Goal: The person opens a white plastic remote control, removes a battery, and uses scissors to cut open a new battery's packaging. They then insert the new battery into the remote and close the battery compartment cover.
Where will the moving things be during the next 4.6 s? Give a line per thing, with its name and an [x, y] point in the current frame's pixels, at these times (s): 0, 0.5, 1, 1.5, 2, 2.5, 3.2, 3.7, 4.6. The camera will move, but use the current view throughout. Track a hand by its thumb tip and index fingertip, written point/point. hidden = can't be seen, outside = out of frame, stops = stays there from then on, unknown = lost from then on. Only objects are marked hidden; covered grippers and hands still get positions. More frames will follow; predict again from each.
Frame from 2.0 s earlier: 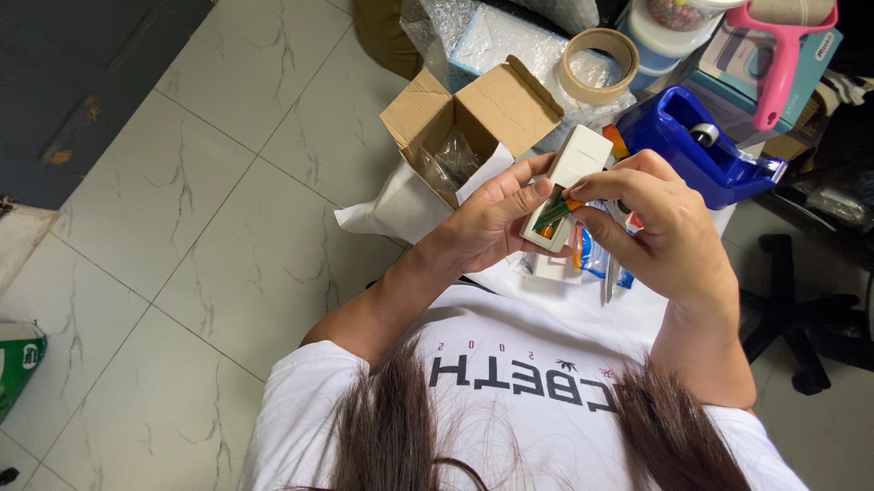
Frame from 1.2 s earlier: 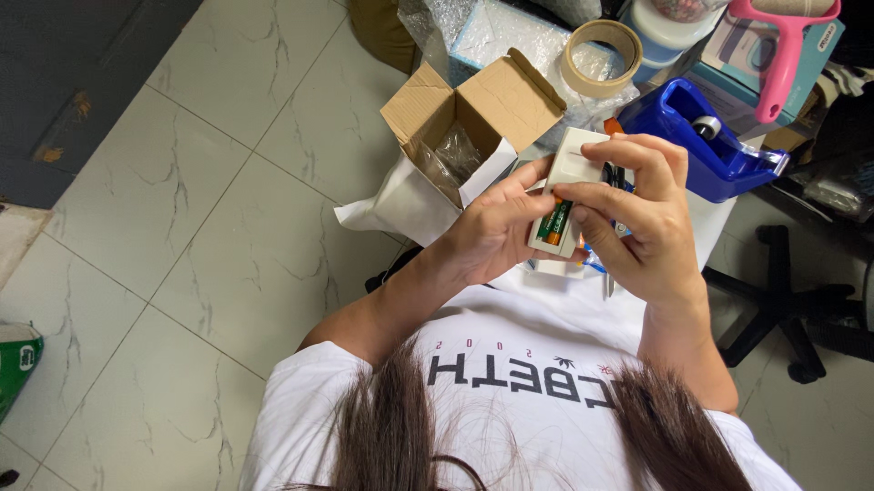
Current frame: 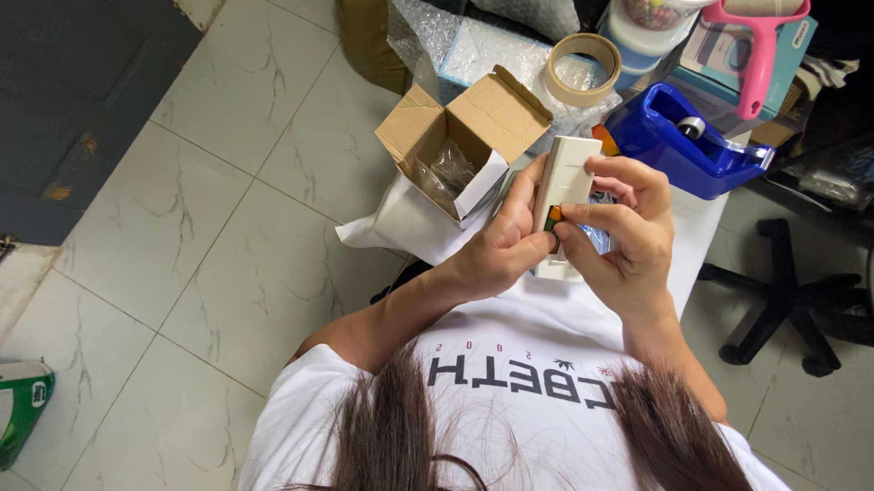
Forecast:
white plastic remote control: [565, 195] [564, 195] [563, 187] [564, 189] [561, 183] [558, 175] [550, 168] [549, 166] [515, 141]
green and orange battery: [556, 224] [554, 225] [558, 222] [550, 221] [551, 213] [551, 205] [547, 198] [545, 189] [516, 172]
left hand: [544, 241]/[555, 150] [545, 246]/[559, 150] [544, 230]/[556, 136] [543, 211]/[564, 146] [545, 194]/[559, 148] [546, 186]/[559, 135] [527, 188]/[547, 125] [537, 197]/[540, 122] [502, 166]/[507, 100]
right hand: [555, 226]/[567, 211] [553, 225]/[561, 211] [567, 221]/[584, 182] [567, 221]/[607, 146] [567, 209]/[615, 128] [569, 199]/[617, 124] [540, 221]/[554, 182] [549, 218]/[541, 187] [568, 204]/[577, 177]

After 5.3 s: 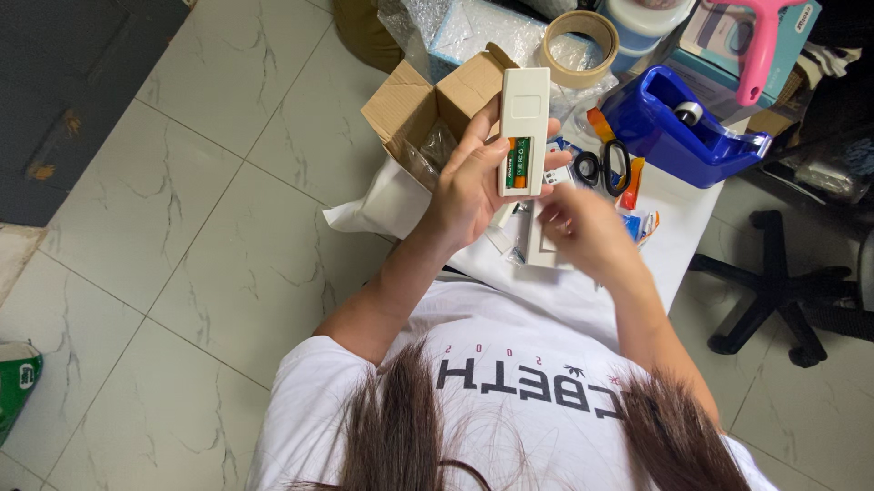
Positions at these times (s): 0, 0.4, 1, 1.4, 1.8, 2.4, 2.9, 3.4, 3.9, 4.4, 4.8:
white plastic remote control: [523, 132] [523, 133] [509, 125] [496, 130] [500, 133] [540, 164] [547, 173] [555, 178] [562, 183] [564, 183] [577, 193]
green and orange battery: [522, 162] [523, 163] [508, 153] [496, 159] [503, 162] [538, 180] hidden hidden hidden hidden hidden
white battery compartment cover: [546, 235] hidden hidden hidden [557, 211] [561, 204] [560, 212] [568, 222] [577, 231] [583, 228] [603, 243]
left hand: [499, 141]/[513, 86] [505, 154]/[515, 90] [504, 175]/[501, 88] [493, 163]/[488, 94] [501, 189]/[493, 99] [547, 212]/[524, 120] [544, 210]/[531, 127] [551, 216]/[537, 126] [555, 220]/[540, 128] [556, 218]/[540, 131] [558, 228]/[556, 143]
right hand: [545, 225]/[546, 207] [495, 248]/[512, 229] [497, 245]/[515, 230] [509, 241]/[515, 234] [574, 217]/[566, 223] [577, 214]/[576, 207] [566, 221]/[574, 211] [551, 247]/[568, 223] [555, 249]/[567, 238] [554, 247]/[566, 238] [550, 255]/[605, 204]

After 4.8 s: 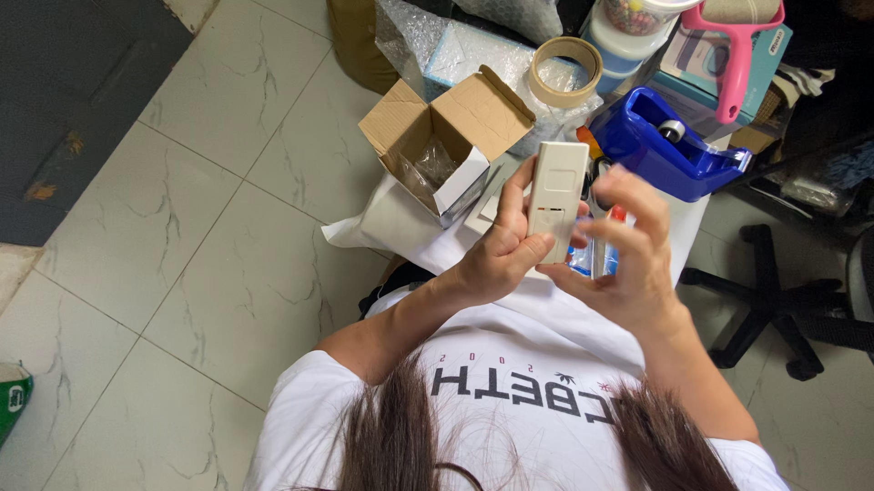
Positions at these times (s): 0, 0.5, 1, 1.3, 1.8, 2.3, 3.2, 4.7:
white plastic remote control: [554, 202] [577, 204] [591, 169] [583, 210] [591, 200] [600, 179] stops
white battery compartment cover: [550, 230] [556, 238] [579, 205] [572, 234] hidden hidden hidden hidden
white double rocker switch plate: [492, 206] [492, 206] [492, 206] [508, 198] [505, 199] [522, 207] [536, 202] [545, 202]
left hand: [545, 239]/[540, 158] [546, 246]/[553, 170] [515, 177]/[515, 134] [506, 244]/[497, 201] [503, 237]/[495, 214] [506, 237]/[489, 202] [514, 218]/[505, 194] [516, 231]/[513, 190]
right hand: [537, 264]/[583, 213] [546, 255]/[610, 178] [564, 237]/[643, 126] [567, 256]/[592, 173] [568, 215]/[580, 182] [543, 218]/[556, 195] [559, 228]/[568, 199] [550, 231]/[574, 194]

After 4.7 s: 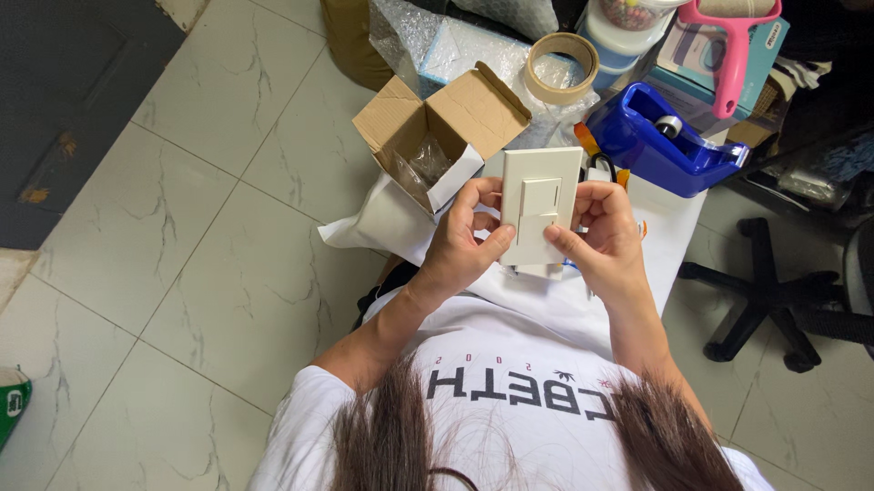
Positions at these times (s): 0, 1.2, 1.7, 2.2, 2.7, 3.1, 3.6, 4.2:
right hand: [546, 231]/[570, 194] [558, 215]/[575, 207] [550, 236]/[570, 201] [557, 229]/[565, 209] [568, 221]/[573, 205] [570, 213]/[582, 206] [550, 231]/[568, 198] [560, 225]/[563, 205]

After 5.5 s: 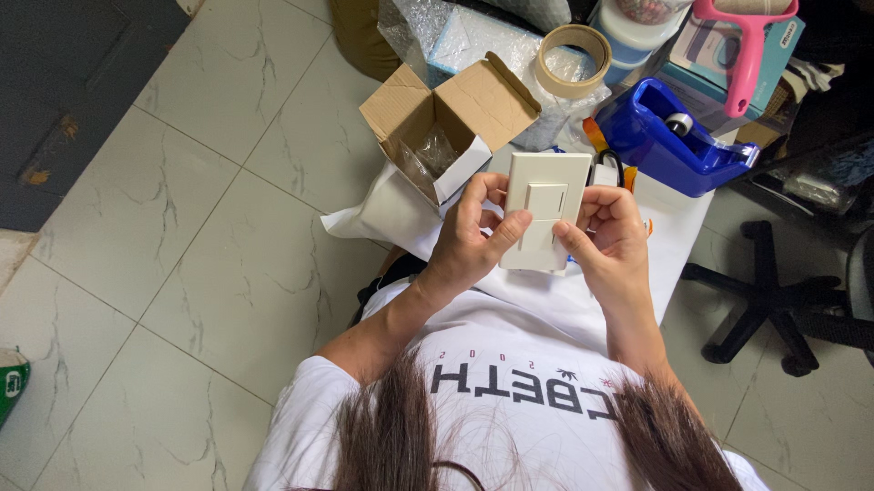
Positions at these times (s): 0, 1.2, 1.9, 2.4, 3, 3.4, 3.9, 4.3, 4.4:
left hand: [526, 214]/[516, 184] [525, 226]/[523, 191] [533, 226]/[516, 193] [527, 229]/[515, 190] [532, 237]/[523, 193] [527, 227]/[516, 187] [526, 212]/[511, 190] [528, 227]/[514, 185] [529, 230]/[516, 187]
right hand: [558, 226]/[578, 197] [574, 213]/[585, 202] [565, 229]/[581, 205] [571, 228]/[583, 206] [574, 217]/[586, 208] [560, 233]/[581, 202] [556, 234]/[574, 205] [564, 225]/[578, 201] [565, 226]/[580, 203]

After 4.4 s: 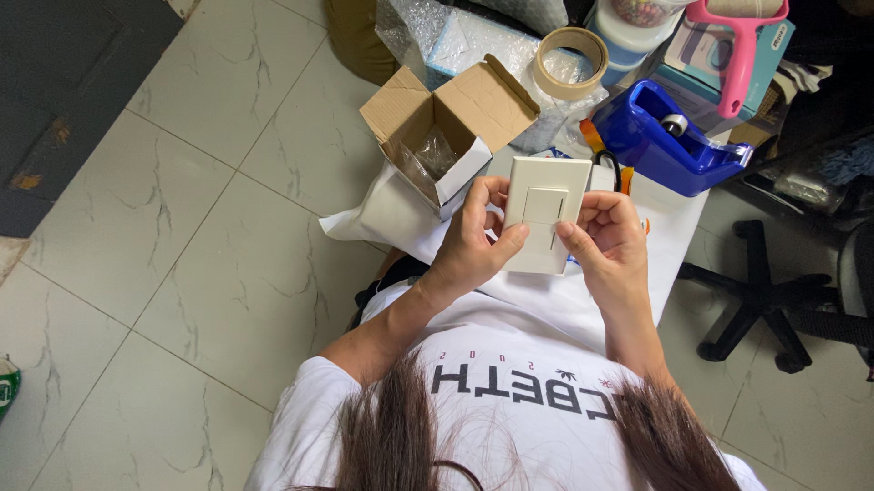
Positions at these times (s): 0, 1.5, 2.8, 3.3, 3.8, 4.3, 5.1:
white double rocker switch plate: [545, 214] [515, 204] [541, 218] [544, 220] [532, 215] [500, 219] [486, 202]
white single rocker switch plate: hidden [535, 265] hidden hidden hidden [532, 234] [546, 217]
left hand: [527, 231]/[513, 189] [487, 194]/[490, 184] [521, 240]/[512, 196] [521, 240]/[514, 198] [509, 231]/[503, 195] [486, 229]/[478, 198] [525, 221]/[522, 205]
right hand: [562, 227]/[576, 205] [553, 232]/[543, 225] [567, 216]/[561, 213] [567, 215]/[565, 221] [555, 230]/[556, 216] [536, 279]/[528, 233] [539, 264]/[531, 252]

